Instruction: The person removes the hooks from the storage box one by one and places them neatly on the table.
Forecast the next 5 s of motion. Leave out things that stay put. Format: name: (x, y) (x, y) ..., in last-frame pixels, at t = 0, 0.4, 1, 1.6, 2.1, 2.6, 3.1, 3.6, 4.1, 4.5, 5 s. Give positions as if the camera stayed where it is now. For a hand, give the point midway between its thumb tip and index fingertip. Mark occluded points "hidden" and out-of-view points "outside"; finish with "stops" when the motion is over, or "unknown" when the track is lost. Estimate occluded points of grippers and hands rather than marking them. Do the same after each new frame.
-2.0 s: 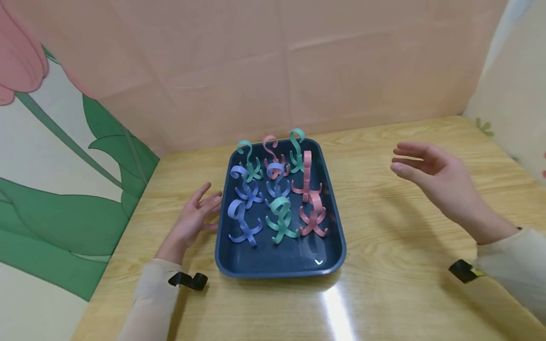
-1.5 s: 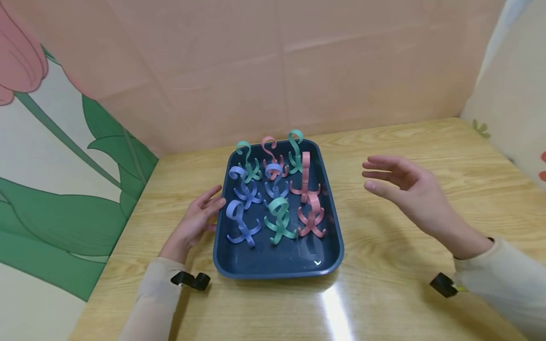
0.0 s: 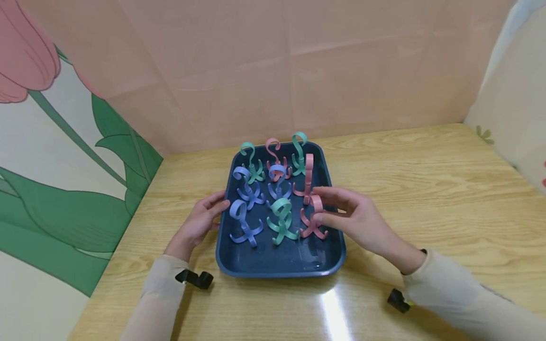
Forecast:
pink plastic hook: (315, 220) (314, 219) (314, 219) (314, 218) (319, 210) (330, 194) (347, 177) (358, 164) (359, 162) (355, 158) (353, 154)
right hand: (326, 204) (326, 203) (325, 204) (326, 202) (331, 193) (346, 176) (365, 157) (374, 145) (374, 141) (370, 137) (367, 132)

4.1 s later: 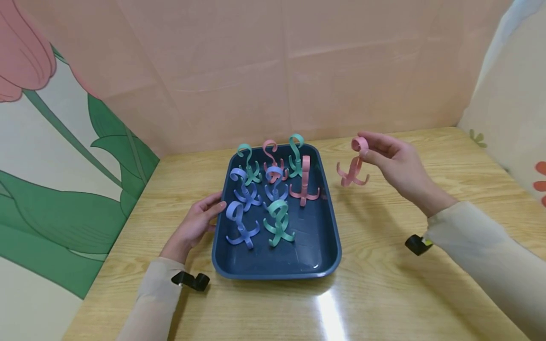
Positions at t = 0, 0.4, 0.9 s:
right hand: (370, 143) (366, 139) (363, 134)

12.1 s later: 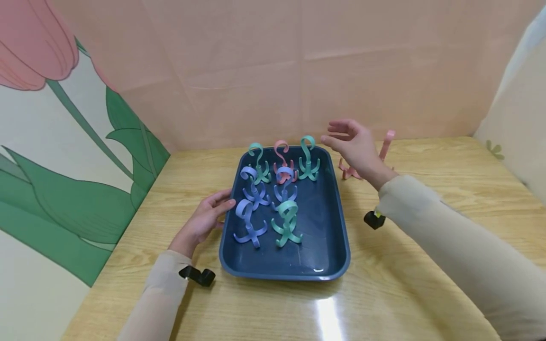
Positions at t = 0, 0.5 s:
right hand: (335, 131) (322, 135)

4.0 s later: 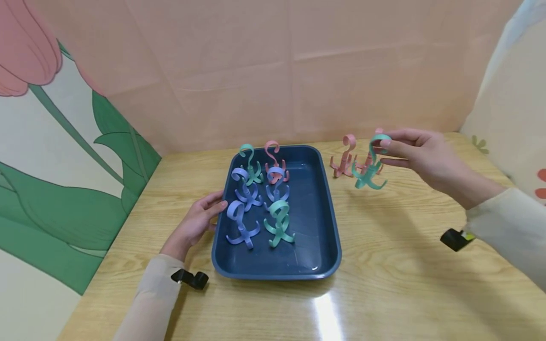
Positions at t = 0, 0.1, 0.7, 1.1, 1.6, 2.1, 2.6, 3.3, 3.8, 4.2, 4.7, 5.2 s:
green plastic hook: (373, 165) (379, 166) (411, 163) (413, 158) (406, 154) (402, 151) stops
right hand: (391, 142) (397, 145) (428, 144) (430, 138) (422, 133) (417, 129) (415, 129) (416, 128) (419, 125) (425, 126) (423, 129) (425, 124)

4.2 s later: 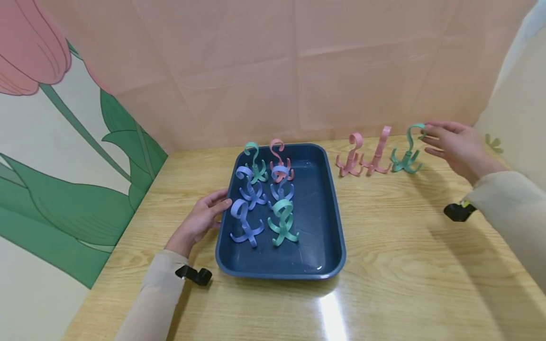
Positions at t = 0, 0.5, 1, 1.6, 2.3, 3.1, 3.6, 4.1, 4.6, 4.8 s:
right hand: (435, 124) (433, 128) (435, 122) (415, 129) (361, 172) (313, 198) (297, 202) (295, 209) stops

